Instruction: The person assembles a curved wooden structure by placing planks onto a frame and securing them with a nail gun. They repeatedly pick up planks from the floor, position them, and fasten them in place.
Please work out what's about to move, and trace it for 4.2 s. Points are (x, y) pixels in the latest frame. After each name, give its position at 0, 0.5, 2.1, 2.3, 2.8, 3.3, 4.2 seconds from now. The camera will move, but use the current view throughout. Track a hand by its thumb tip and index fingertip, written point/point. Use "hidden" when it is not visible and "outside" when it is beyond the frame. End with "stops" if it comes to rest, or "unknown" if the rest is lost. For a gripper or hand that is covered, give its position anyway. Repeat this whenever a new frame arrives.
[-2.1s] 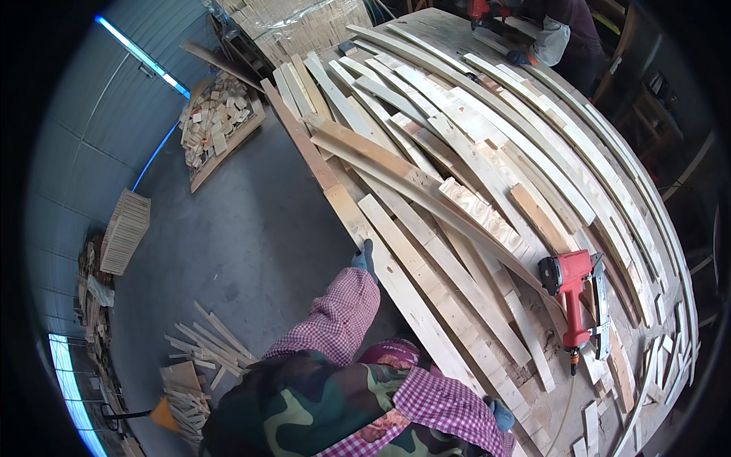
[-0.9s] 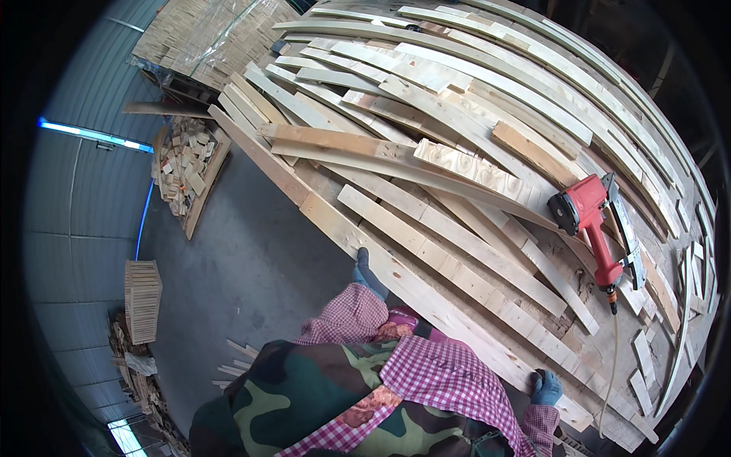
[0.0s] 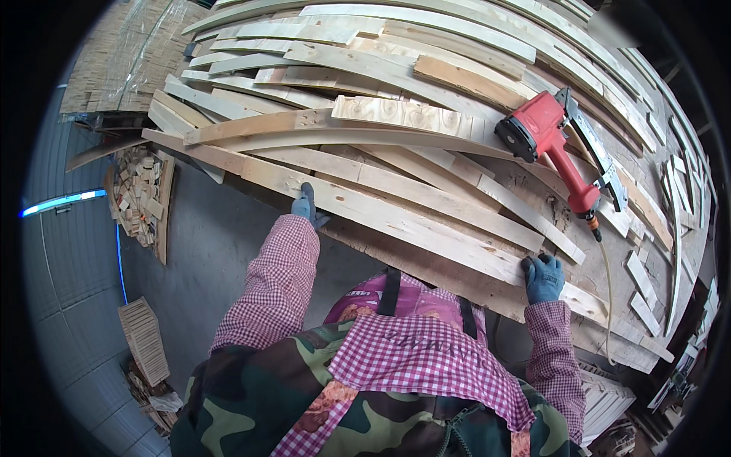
red pneumatic nail gun: (548, 137) (548, 137) (504, 268) (505, 273) (509, 280) (304, 156) (330, 161)
long pale layered plank with a brown end: (371, 213) (408, 227) (398, 215) (395, 212) (387, 206) (362, 193) (369, 197)
left hand: (305, 180)/(312, 195) (360, 193)/(323, 176) (423, 219)/(411, 188) unknown
right hand: (528, 264)/(531, 261) (536, 256)/(556, 230) (502, 307)/(502, 304) (496, 324)/(496, 322) (508, 318)/(506, 319) (363, 180)/(369, 179) (385, 200)/(393, 193)

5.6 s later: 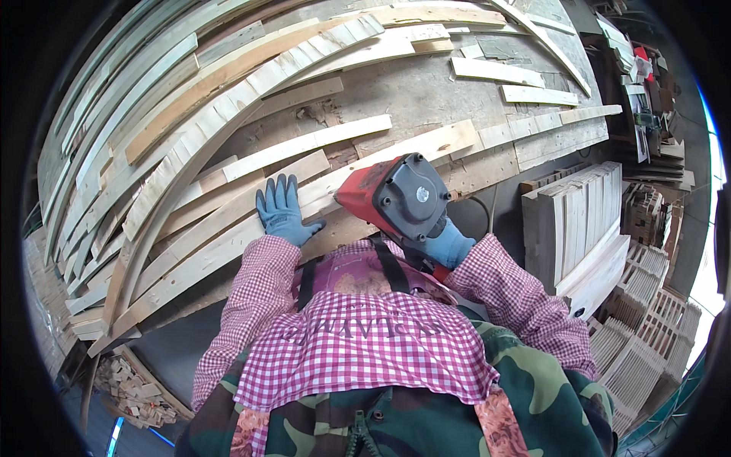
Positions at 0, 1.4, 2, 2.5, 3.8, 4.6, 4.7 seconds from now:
red pneumatic nail gun: (394, 200) (504, 77) (492, 73) stops
long pale layered plank with a brown end: (257, 226) (300, 214) (232, 249) (200, 302) (149, 179) (168, 45) (168, 37)
left hand: (322, 227)/(290, 178) (311, 229)/(290, 191) (304, 217)/(256, 200) (191, 310)/(196, 279) (147, 183)/(164, 169) (186, 138)/(158, 130) (199, 164)/(170, 151)
right hand: (399, 238)/(393, 216) (516, 99)/(515, 73) (454, 158)/(436, 120) (489, 166)/(485, 134) (501, 132)/(491, 86) outside outside

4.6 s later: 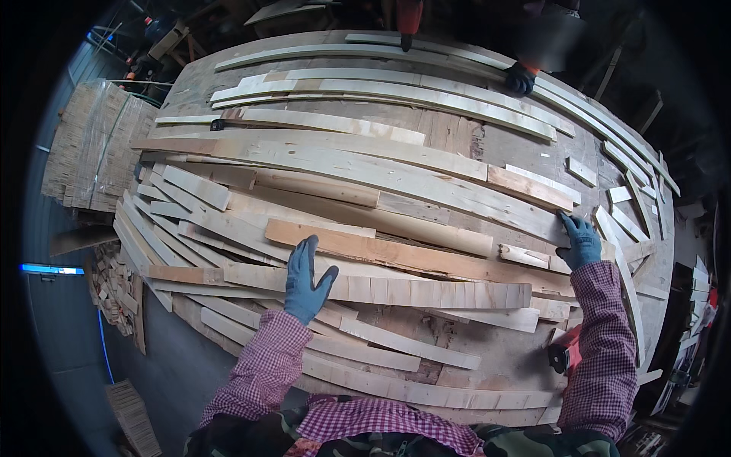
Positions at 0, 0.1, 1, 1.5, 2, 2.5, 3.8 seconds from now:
long pale layered plank with a brown end: (365, 170) (368, 152) (326, 152) stops
pair of pale planks with cross-striped grain: (377, 290) (377, 290) (377, 290) (337, 304) (288, 332) (276, 347) (310, 332)
left hand: (330, 270)/(309, 239) (328, 300)/(310, 270) (331, 343)/(312, 322) (324, 348)/(312, 333) (308, 341)/(331, 330) (299, 358)/(325, 343) (319, 341)/(326, 340)
right hand: (560, 253)/(560, 212) (563, 231)/(561, 190) (466, 316)/(467, 264) (471, 341)/(472, 308) (428, 418)/(428, 389) (401, 438)/(417, 397) (405, 416)/(413, 384)

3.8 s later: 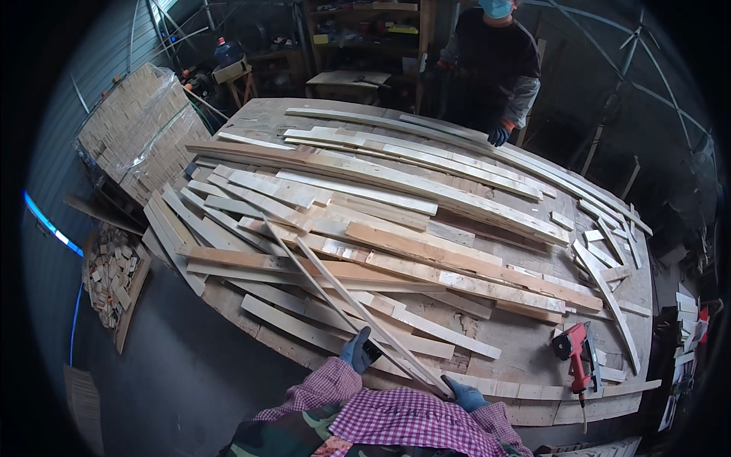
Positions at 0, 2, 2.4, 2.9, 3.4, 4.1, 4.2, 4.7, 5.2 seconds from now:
pair of pale planks with cross-striped grain: (363, 318) (394, 302) stops
orange-brown wooden plank: (471, 262) (471, 262) (454, 267) (418, 309) (411, 372) (419, 374) (419, 373) (419, 369) (401, 367)
left hand: (365, 331)/(369, 334) (339, 337)/(338, 341) (341, 344)/(338, 347) (334, 322)/(349, 318) (335, 334)/(333, 338) (321, 340)/(325, 346) (321, 340)/(323, 346) (321, 339)/(317, 344) (331, 346)/(327, 353)
right hand: (439, 405)/(444, 377) (497, 291)/(505, 263) (497, 293)/(504, 277) (466, 337)/(470, 311) (414, 382)/(422, 362) (430, 392)/(438, 363) stops

